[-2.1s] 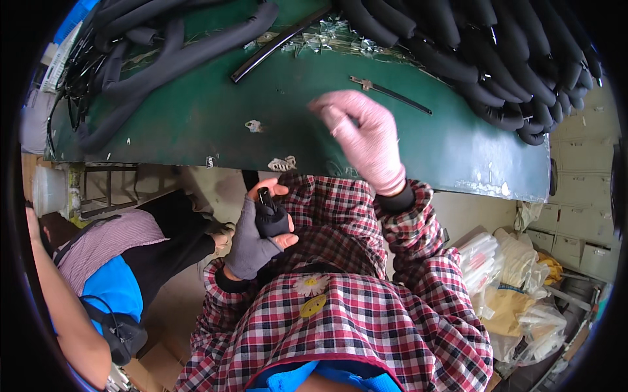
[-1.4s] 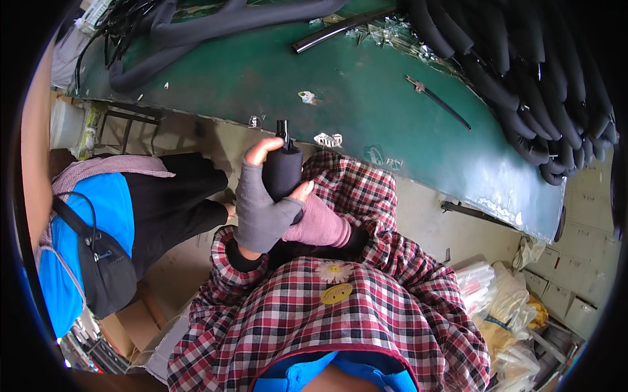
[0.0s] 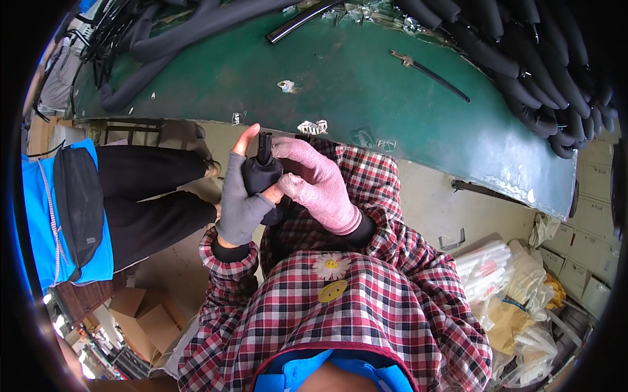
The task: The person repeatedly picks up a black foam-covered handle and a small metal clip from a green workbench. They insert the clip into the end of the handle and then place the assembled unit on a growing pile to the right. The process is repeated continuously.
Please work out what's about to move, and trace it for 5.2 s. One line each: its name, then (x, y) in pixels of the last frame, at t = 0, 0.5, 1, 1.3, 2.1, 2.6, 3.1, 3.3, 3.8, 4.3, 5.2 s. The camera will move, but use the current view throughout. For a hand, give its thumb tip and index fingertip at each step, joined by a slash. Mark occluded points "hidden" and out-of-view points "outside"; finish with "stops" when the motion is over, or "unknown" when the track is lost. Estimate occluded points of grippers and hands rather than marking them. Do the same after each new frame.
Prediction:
black foam-covered handle: (262, 174) (271, 162) (293, 164) (282, 146) (279, 123) (262, 118) (279, 127) (283, 135) (306, 148) (313, 151) (299, 152)
small metal clip: hidden hidden hidden (397, 27) (319, 110) (306, 109) (307, 117) (310, 124) (319, 125) (368, 128) (325, 143)
left hand: (289, 186)/(261, 129) (290, 168)/(281, 134) (307, 172)/(287, 133) (296, 149)/(280, 123) (304, 123)/(284, 96) (282, 118)/(266, 91) (304, 128)/(290, 101) (311, 138)/(295, 112) (320, 148)/(310, 118) (336, 150)/(319, 117) (320, 148)/(311, 130)
right hand: (280, 185)/(274, 154) (325, 166)/(315, 143) (370, 24)/(371, 23) (398, 21)/(392, 22) (318, 123)/(322, 126) (306, 130)/(310, 126) (317, 129)/(318, 125) (321, 128)/(313, 122) (332, 129)/(304, 124) (379, 101)/(351, 103) (342, 126)/(311, 119)

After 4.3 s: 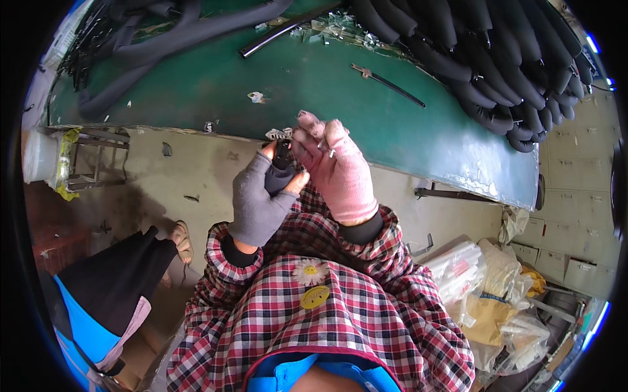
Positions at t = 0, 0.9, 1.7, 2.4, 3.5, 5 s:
black foam-covered handle: (279, 176) (264, 177) (267, 190) (292, 178) (277, 185) (263, 181)
small metal clip: (331, 153) (290, 166) (282, 171) (298, 158) (302, 162) (285, 166)
left hand: (300, 174)/(283, 142) (285, 173)/(276, 155) (284, 188)/(279, 168) (298, 176)/(290, 161) (297, 174)/(288, 153) (285, 177)/(276, 172)
right hand: (341, 127)/(314, 129) (306, 149)/(275, 143) (286, 175)/(275, 176) (310, 148)/(286, 149) (316, 149)/(292, 150) (294, 168)/(278, 163)

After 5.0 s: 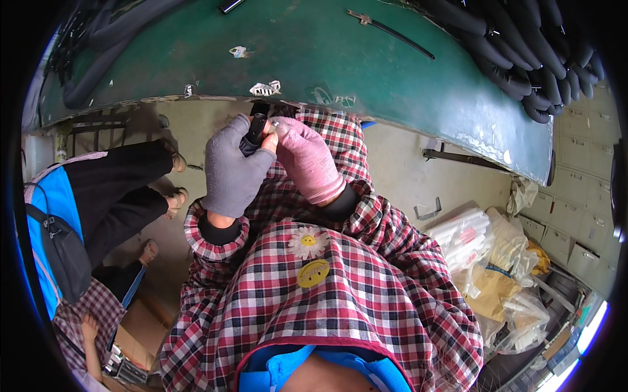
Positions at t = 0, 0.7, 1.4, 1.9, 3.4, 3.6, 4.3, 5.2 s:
black foam-covered handle: (250, 143) (257, 147) (267, 136) (285, 144) (264, 134) (266, 148) (259, 142) (250, 127)
thin flat metal insertion tool: (392, 32) (392, 32) (392, 32) (392, 32) (392, 32) (369, 28) hidden (314, 73)
small metal clip: (274, 124) (287, 121) (303, 117) (294, 127) (272, 117) (271, 123) hidden (271, 90)
left hand: (274, 136)/(264, 131) (275, 150)/(266, 135) (280, 137)/(274, 126) (298, 143)/(287, 129) (278, 139)/(263, 101) (289, 163)/(277, 115) (282, 152)/(270, 119) (270, 129)/(268, 106)
right hand: (283, 126)/(266, 122) (283, 135)/(261, 129) (317, 117)/(293, 106) (309, 122)/(282, 119) (382, 61)/(390, 33) (392, 51)/(391, 37) unknown

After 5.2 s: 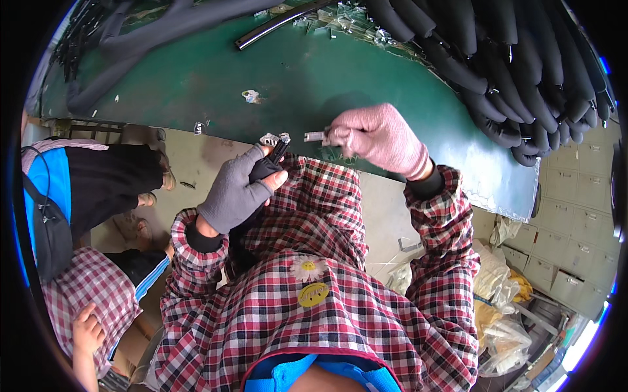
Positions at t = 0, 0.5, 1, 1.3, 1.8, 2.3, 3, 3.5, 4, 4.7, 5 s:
black foam-covered handle: (263, 171) (272, 185) (274, 189) (276, 191) (277, 186) (275, 181) (248, 229) (228, 297) (301, 179) (560, 26) (562, 22)
thin flat metal insertion tool: (329, 135) (312, 145) (339, 121) (339, 123) (334, 125) (330, 121) (391, 99) (396, 86) stops
small metal clip: (285, 139) (292, 156) (294, 159) (297, 161) hidden hidden hidden hidden hidden hidden hidden
left hand: (282, 177)/(280, 153) (289, 186)/(281, 171) (293, 188)/(287, 167) (294, 192)/(284, 174) (292, 191)/(278, 175) (290, 184)/(275, 172) (257, 260)/(254, 203) (182, 353)/(158, 288) unknown
right hand: (335, 138)/(331, 138) (318, 146)/(333, 139) (309, 148)/(326, 137) (308, 149)/(327, 138) (298, 154)/(315, 146) (296, 151)/(310, 142) (355, 107)/(368, 108) (317, 222)/(323, 168) (441, 241)/(464, 236) unknown

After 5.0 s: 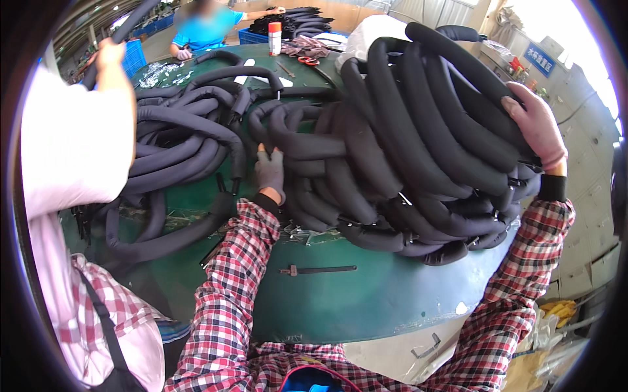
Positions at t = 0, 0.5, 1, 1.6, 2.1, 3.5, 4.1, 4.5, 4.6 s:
black foam-covered handle: (471, 71) (470, 67) (482, 84) (482, 84) (482, 84) (482, 84) (482, 84) (482, 84) hidden
black foam-covered handle: (191, 121) (191, 121) (184, 120) (141, 215) (212, 385) (238, 360) (240, 361) (233, 359) (229, 360)
small metal clip: hidden hidden hidden hidden hidden hidden (314, 243) (303, 261) (269, 319)
left hand: (275, 148)/(262, 144) (278, 176)/(269, 164) (225, 277)/(223, 266) (172, 345)/(136, 350) (213, 384)/(190, 379) (254, 366)/(245, 342) (259, 365)/(249, 343) (254, 365)/(243, 343) (249, 364)/(239, 345)
right hand: (506, 99)/(507, 85) (509, 106)/(512, 80) (252, 167)/(267, 160) (216, 273)/(217, 237) (231, 375)/(229, 363) (322, 230)/(321, 227) (309, 246)/(312, 239) (305, 266)/(300, 260) (277, 322)/(272, 315)

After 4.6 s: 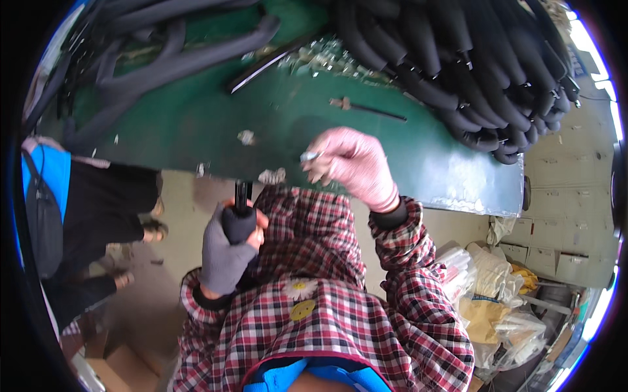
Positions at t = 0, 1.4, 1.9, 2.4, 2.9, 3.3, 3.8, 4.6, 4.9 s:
black foam-covered handle: (238, 223) (264, 216) (256, 228) (260, 230) (269, 238) (279, 238) (285, 235) (280, 210) (281, 216)
thin flat metal insertion tool: (370, 109) (370, 109) (370, 109) (370, 109) (370, 109) (370, 109) (370, 109) (360, 147) (340, 166)
small metal clip: (309, 156) hidden hidden hidden (307, 192) (292, 199) (293, 191) (295, 180) (296, 187)
left hand: (260, 237)/(249, 206) (274, 220)/(252, 194) (275, 230)/(252, 204) (275, 232)/(256, 203) (286, 238)/(267, 211) (293, 237)/(278, 212) (299, 234)/(284, 207) (289, 211)/(287, 175) (288, 219)/(288, 181)
right hand: (320, 160)/(314, 151) (286, 209)/(255, 206) (280, 223)/(260, 213) (283, 218)/(263, 212) (326, 195)/(293, 186) (309, 200)/(280, 197) (315, 199)/(283, 203) (370, 146)/(371, 141) (323, 178)/(321, 172)

